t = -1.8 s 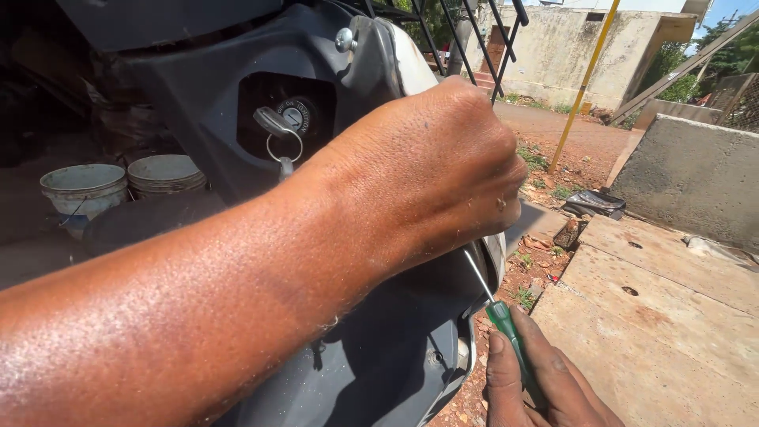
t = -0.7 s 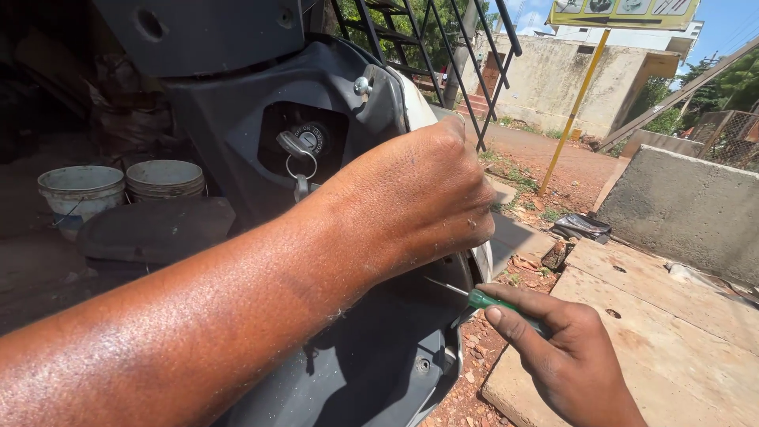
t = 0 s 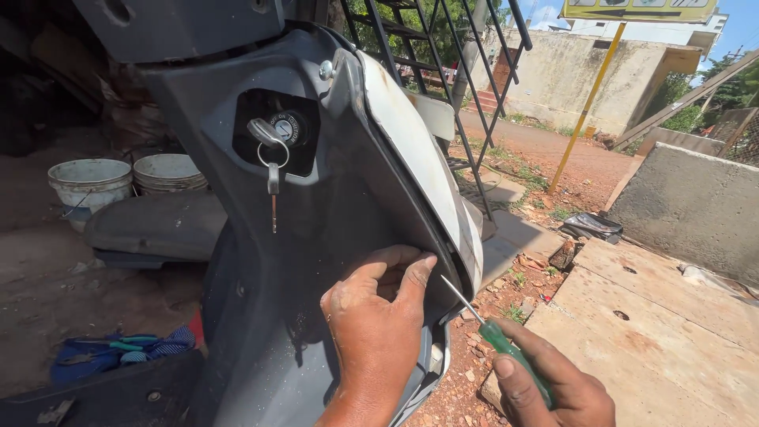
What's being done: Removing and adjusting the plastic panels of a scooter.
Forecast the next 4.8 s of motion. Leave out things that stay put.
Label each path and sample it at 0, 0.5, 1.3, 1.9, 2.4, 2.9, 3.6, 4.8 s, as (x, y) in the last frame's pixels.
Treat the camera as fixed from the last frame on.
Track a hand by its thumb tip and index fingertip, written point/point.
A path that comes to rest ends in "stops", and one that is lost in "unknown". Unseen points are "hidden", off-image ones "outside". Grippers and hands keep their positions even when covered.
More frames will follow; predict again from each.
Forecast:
small green-handled screwdriver: (493, 334) (466, 292) (496, 291) (489, 286) (436, 289) (409, 305) (488, 338) (432, 289)
left hand: (429, 261)/(419, 256) (426, 261)/(411, 248) (393, 248)/(400, 252) (394, 258)/(393, 252) (386, 257)/(377, 247) (383, 259)/(385, 254) (379, 263)/(381, 246) (383, 270)/(376, 248)
right hand: (513, 353)/(516, 325) (475, 312)/(472, 284) (526, 305)/(505, 289) (507, 305)/(487, 287) (447, 303)/(441, 266) (432, 298)/(417, 279) (500, 343)/(482, 328) (442, 306)/(438, 274)

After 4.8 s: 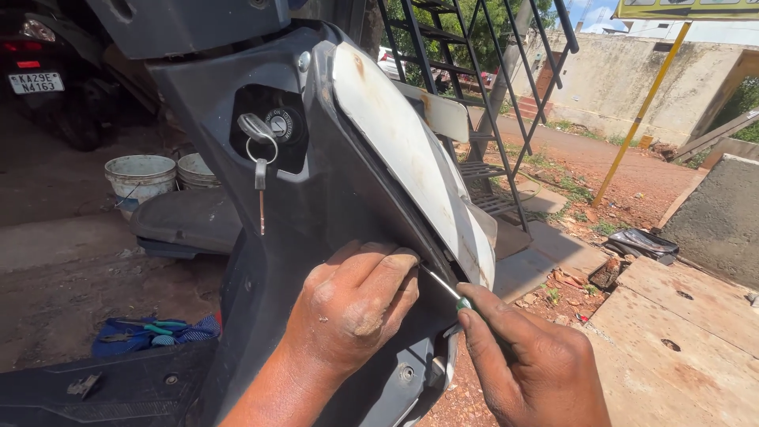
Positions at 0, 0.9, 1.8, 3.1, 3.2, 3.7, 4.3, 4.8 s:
small green-handled screwdriver: (464, 305) (527, 336) (498, 348) (501, 350) (504, 340) (471, 368) (451, 384) (461, 368)
white scooter front panel: (413, 160) (413, 160) (413, 160) (413, 160) (413, 160) (413, 160) (413, 160) (440, 242)
metal screw: hidden hidden hidden (399, 268) (393, 273) hidden hidden outside
left hand: (413, 280)/(408, 257) (423, 285)/(409, 276) (408, 268)/(395, 284) (387, 269)/(385, 314) (373, 275)/(373, 317) outside outside (398, 425)/(374, 356)
right hand: (473, 323)/(471, 290) (524, 355)/(513, 319) (496, 365)/(488, 334) (500, 367)/(493, 337) (511, 355)/(499, 327) (448, 366)/(460, 361) (412, 384)/(438, 367) (440, 375)/(460, 335)

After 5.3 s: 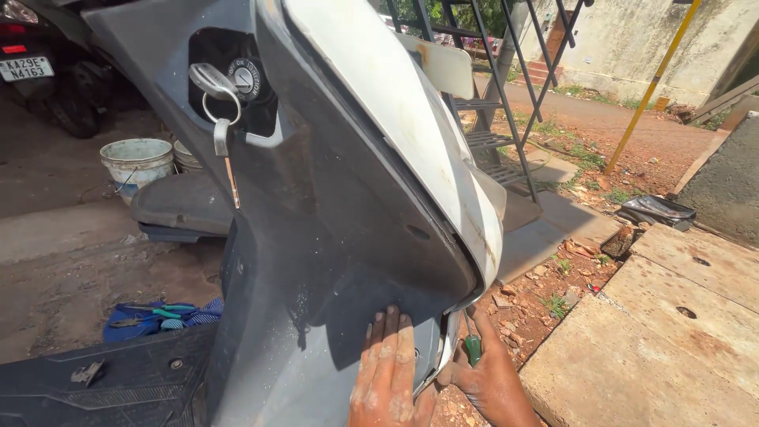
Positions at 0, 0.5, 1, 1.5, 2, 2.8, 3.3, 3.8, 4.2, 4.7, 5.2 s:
small green-handled screwdriver: (472, 346) (552, 178) (514, 189) (487, 254) (480, 253) (480, 343) (485, 370) (489, 364) (492, 358) (495, 366) (479, 403)
white scooter front panel: (415, 125) (406, 95) (412, 100) (423, 100) (451, 133) (513, 121) (557, 71) (425, 339) (420, 337) (408, 335) (407, 342)
left hand: (438, 380)/(401, 319) (434, 375)/(405, 325) (421, 354)/(409, 326) (421, 360)/(406, 325) (430, 394)/(377, 322) (434, 396)/(390, 338) (440, 383)/(389, 331) (443, 372)/(389, 325) (445, 383)/(395, 328) (445, 374)/(398, 330) (422, 366)/(391, 329)
right hand: (440, 366)/(465, 303) (574, 140)/(554, 168) (485, 147)/(487, 149) (413, 242)/(478, 161) (410, 245)/(458, 177) (477, 311)/(469, 315) (473, 315)/(462, 317) (471, 330)/(461, 330) (466, 348)/(473, 324) (463, 357)/(484, 310) (450, 378)/(469, 349)

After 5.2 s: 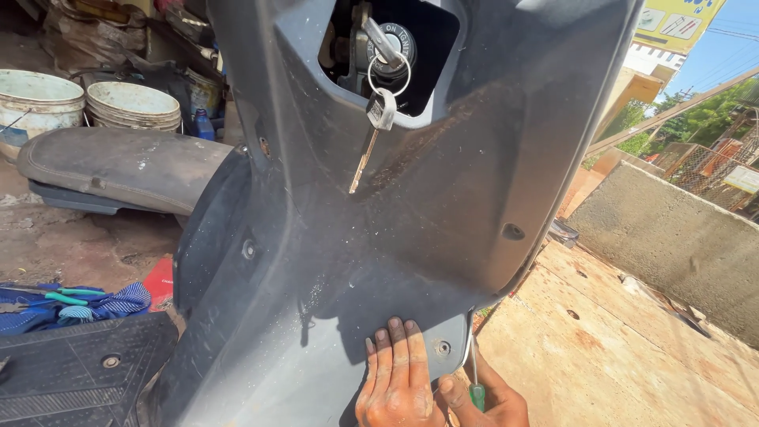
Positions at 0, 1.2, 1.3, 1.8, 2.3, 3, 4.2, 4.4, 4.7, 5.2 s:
small green-handled screwdriver: (477, 393) (459, 367) (464, 372) (463, 381) (462, 385) (454, 378) (458, 384) stops
white scooter front panel: (470, 338) (462, 325) (466, 326) (465, 329) (458, 332) (457, 326) (601, 88) (558, 132) (545, 132) (516, 147)
metal screw: hidden hidden hidden (408, 325) (426, 333) (405, 314) hidden hidden hidden hidden
left hand: (437, 360)/(405, 325) outside outside (398, 342)/(392, 323) (414, 335)/(416, 336) (399, 320)/(395, 317) (438, 341)/(435, 339) (445, 342)/(438, 338) (444, 352)/(434, 342) (443, 335)/(422, 368)
right hand: (451, 371)/(462, 343) (431, 343)/(441, 332) (435, 347)/(448, 329) (423, 362)/(445, 332) (415, 370)/(449, 336) (409, 362)/(441, 322) (419, 368)/(448, 324) (421, 369)/(453, 318) (425, 376)/(447, 328) (417, 369)/(448, 331)

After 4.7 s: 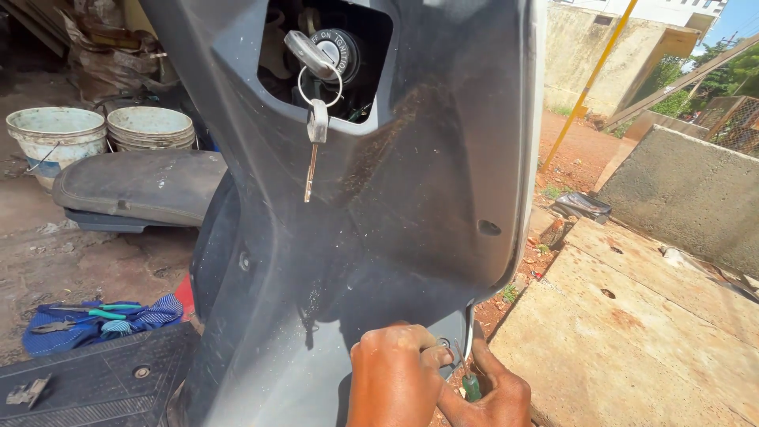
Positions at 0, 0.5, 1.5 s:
white scooter front panel: (535, 119) (507, 137) (474, 147)
left hand: (443, 352)/(434, 344) (442, 336)/(422, 370) (446, 342)/(416, 368)

